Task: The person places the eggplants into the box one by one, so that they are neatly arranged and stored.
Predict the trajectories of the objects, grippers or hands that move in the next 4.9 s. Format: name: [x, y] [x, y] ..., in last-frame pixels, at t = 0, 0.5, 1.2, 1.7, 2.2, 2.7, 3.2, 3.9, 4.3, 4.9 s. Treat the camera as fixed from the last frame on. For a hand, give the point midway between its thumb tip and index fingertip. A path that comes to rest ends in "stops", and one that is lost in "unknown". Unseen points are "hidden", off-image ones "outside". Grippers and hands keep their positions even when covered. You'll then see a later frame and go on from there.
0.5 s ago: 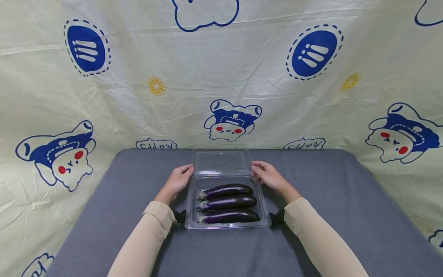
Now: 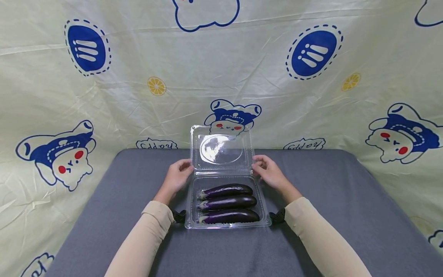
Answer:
clear plastic clamshell box: [225, 187] [225, 185] [225, 186] [225, 187] [225, 190] [225, 196] stops
left hand: [202, 163] [199, 156] [198, 145] [199, 143] [200, 146] [204, 165] [205, 182] [203, 185] [199, 179] [199, 177]
right hand: [259, 162] [261, 155] [264, 142] [264, 137] [266, 145] [265, 165] [267, 178] [263, 191] [262, 181] [263, 171]

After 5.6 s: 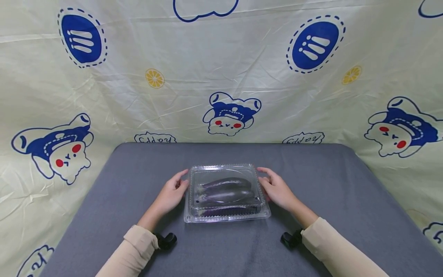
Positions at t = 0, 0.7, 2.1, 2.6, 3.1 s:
left hand: [197, 174] [195, 183] [197, 205] stops
right hand: [264, 172] [266, 183] [269, 201] stops

